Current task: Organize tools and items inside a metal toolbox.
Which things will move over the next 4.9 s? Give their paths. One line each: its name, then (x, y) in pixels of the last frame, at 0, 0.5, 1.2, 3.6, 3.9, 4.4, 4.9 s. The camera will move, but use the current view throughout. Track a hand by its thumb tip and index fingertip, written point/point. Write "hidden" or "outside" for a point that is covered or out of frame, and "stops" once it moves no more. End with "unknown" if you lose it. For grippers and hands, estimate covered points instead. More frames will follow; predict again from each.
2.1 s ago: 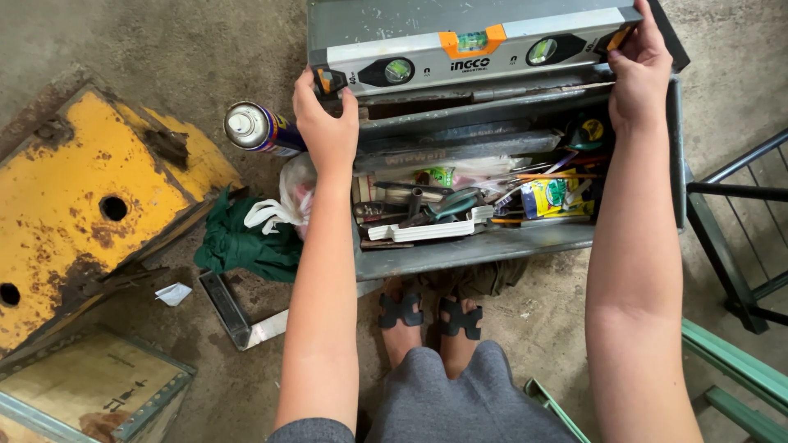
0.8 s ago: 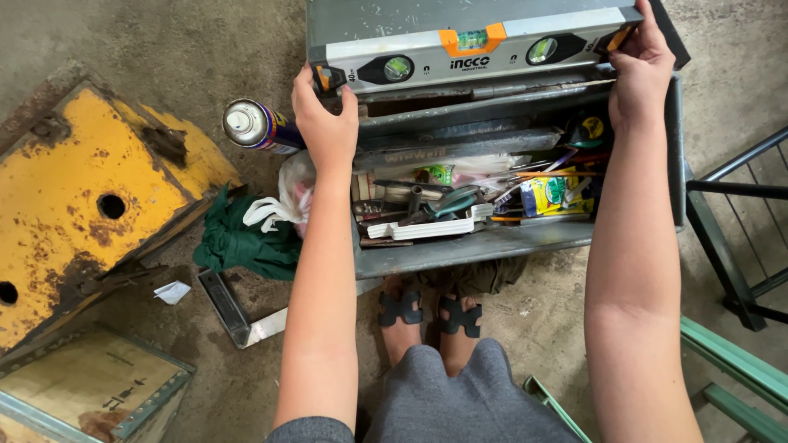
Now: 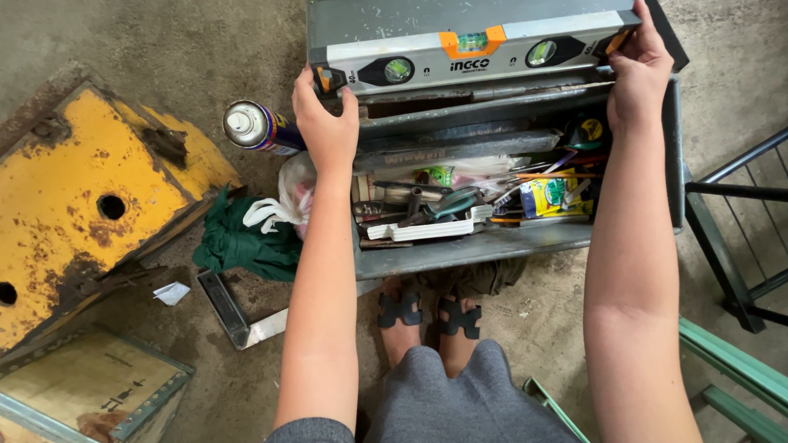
silver INGCO spirit level: (473, 55) (472, 56) (471, 56) (482, 17) (477, 104) (400, 216) (374, 289)
left hand: (346, 89)/(313, 62) (347, 91)/(313, 63) (346, 91)/(313, 64) (349, 99)/(308, 81) (343, 161)/(304, 143) (371, 249)/(291, 213) (403, 286)/(376, 237)
right hand: (607, 56)/outside (606, 58)/(635, 1) (607, 57)/(634, 3) outside (743, 30)/outside (630, 100)/(615, 102) (504, 156)/(491, 150)

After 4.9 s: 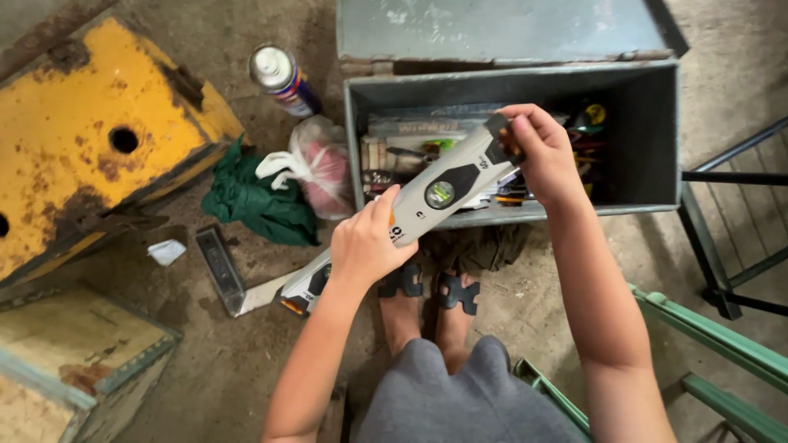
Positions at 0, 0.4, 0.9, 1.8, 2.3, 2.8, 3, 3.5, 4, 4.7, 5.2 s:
silver INGCO spirit level: (392, 228) (297, 249) (231, 284) (291, 262) (296, 263) (290, 269) stops
green-handled pliers: (455, 176) (455, 176) (455, 176) hidden hidden hidden (460, 182) (460, 172) (370, 199) (330, 252) (338, 250)
left hand: (413, 239)/(394, 184) (323, 243)/(274, 227) (240, 264)/(212, 278) (290, 268)/(277, 274) (312, 266)/(291, 258) (409, 181)/(401, 153) (415, 179)/(407, 154) (389, 190)/(380, 139) (402, 201)/(396, 186) (328, 268)/(319, 244) (341, 267)/(329, 239)
right hand: (517, 118)/(505, 114) (480, 148)/(466, 144) (464, 162)/(455, 157) (449, 171)/(439, 168) (460, 155)/(452, 151) (467, 188)/(470, 167) (473, 196)/(472, 186) (488, 187)/(485, 182) (403, 225)/(397, 205) (399, 217)/(394, 209) (413, 194)/(409, 187)

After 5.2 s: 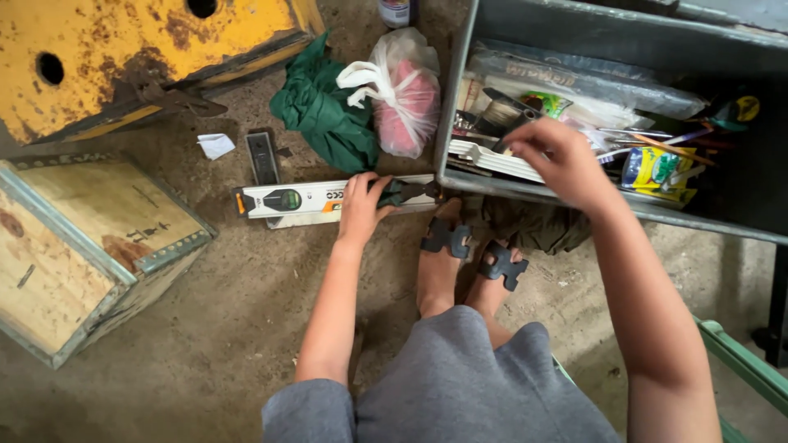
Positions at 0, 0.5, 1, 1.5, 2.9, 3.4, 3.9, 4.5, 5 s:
green-handled pliers: (396, 192) (380, 188) stops
T-shaped metal wrench: (517, 111) (528, 124) (536, 132) (570, 117) (376, 136) (312, 218) (326, 227) (321, 226) (322, 213)
stack of white brackets: (505, 164) (505, 164) (505, 164) (582, 164) (625, 155) (435, 211) (298, 233) (196, 335) (337, 193)
left hand: (393, 210)/(389, 177) (449, 151)/(446, 134) (508, 150)/(513, 122) (514, 142)/(513, 108) (348, 147)/(345, 127) (289, 226)/(292, 220) (309, 234)/(314, 236) (300, 218)/(291, 211) (397, 208)/(385, 178)
right hand: (513, 152)/(510, 142) (523, 147)/(531, 116) (531, 166)/(544, 149) (600, 124)/(629, 117) (695, 137)/(666, 136) (460, 178)/(448, 157) (355, 192)/(352, 172) (349, 242)/(342, 221) (387, 168)/(378, 143)

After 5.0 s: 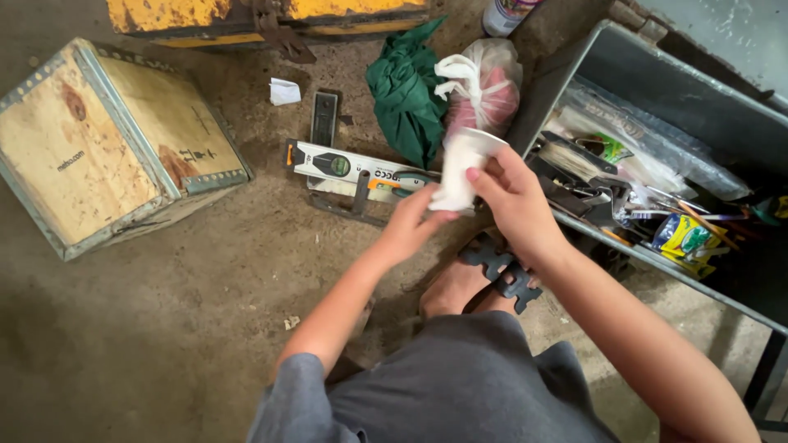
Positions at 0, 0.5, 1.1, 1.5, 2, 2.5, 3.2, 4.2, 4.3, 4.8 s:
stack of white brackets: (461, 170) (389, 208) (390, 218) stops
flat spool of beige string: (573, 159) (573, 159) (573, 159) (590, 160) (649, 182) (747, 155) (394, 170) (432, 156) (449, 167) (449, 167)
small silver metal latch: hidden hidden hidden hidden hidden hidden hidden (564, 199) (567, 200) (607, 166)
dark gray metal angle bracket: hidden hidden hidden hidden hidden hidden hidden (588, 219) (592, 220) (625, 197)
left hand: (453, 213)/(448, 183) (378, 209)/(372, 199) (378, 221)/(373, 215) (452, 212)/(445, 188) (615, 202)/(624, 144) (683, 238)/(691, 137) (401, 172)/(391, 170) (431, 178)/(416, 157) (438, 173)/(421, 148) (578, 167)/(585, 131)
right hand: (473, 170)/(470, 146) (462, 198)/(452, 182) (576, 179)/(594, 152) (596, 178)/(600, 165) (655, 199)/(667, 187) (718, 189)/(740, 185) (593, 191)/(588, 181) (585, 202)/(579, 193) (588, 199)/(580, 193) (648, 179)/(644, 166)

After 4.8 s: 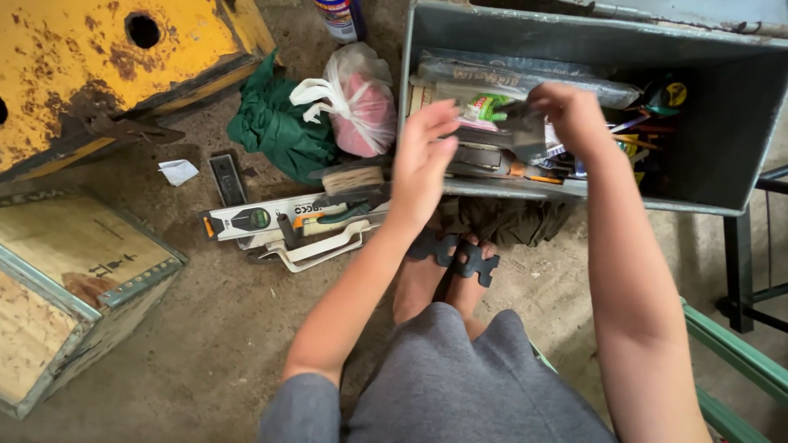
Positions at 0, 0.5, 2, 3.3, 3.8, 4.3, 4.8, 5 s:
small silver metal latch: (499, 113) (509, 95) (470, 115) (491, 93) (489, 105) stops
dark gray metal angle bracket: (527, 135) (523, 132) (505, 164) (504, 157) stops
left hand: (450, 142)/(440, 105) (512, 115)/(506, 83) (475, 114)/(475, 104) (466, 84)/(472, 94) (471, 91)/(482, 94) (475, 92)/(482, 84) (470, 80)/(491, 94) (473, 94)/(489, 97)
right hand: (541, 109)/(532, 99) (533, 94)/(532, 91) (498, 150)/(493, 140) (528, 76)/(509, 88) (516, 85)/(507, 92) (514, 89)/(502, 91) (527, 80)/(513, 81) (529, 79)/(513, 81)

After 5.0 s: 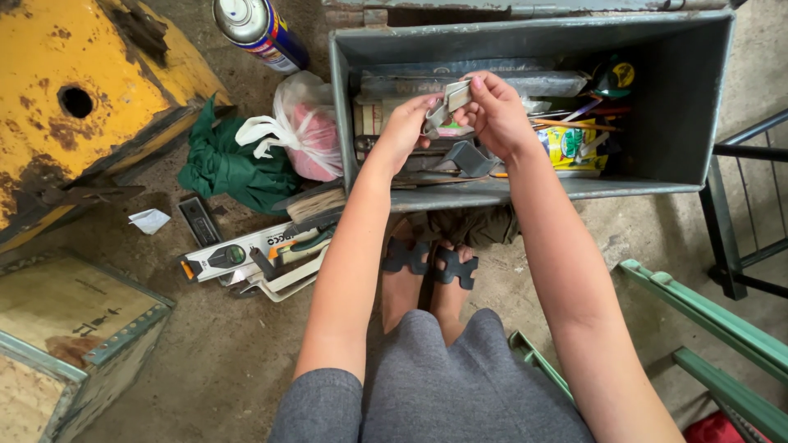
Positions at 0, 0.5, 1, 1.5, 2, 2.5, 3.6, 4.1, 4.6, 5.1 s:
small silver metal latch: (448, 103) (443, 109) (446, 108) (456, 95) (448, 104) (454, 97) (463, 92) (454, 92) (453, 91) (446, 94)
left hand: (428, 97)/(446, 97) (425, 92)/(444, 105) (430, 95)/(445, 107) (435, 99)/(441, 98) (431, 91)/(436, 97) (427, 101)/(438, 89) (435, 102)/(432, 97) (428, 100)/(433, 75) (435, 107)/(438, 77) (437, 102)/(438, 81)
right hand: (479, 77)/(465, 81) (458, 91)/(453, 94) (464, 85)/(457, 89) (490, 70)/(478, 78) (470, 84)/(460, 85) (481, 75)/(471, 77) (500, 65)/(482, 70) (489, 67)/(475, 74) (480, 74)/(475, 71) (458, 93)/(457, 84)

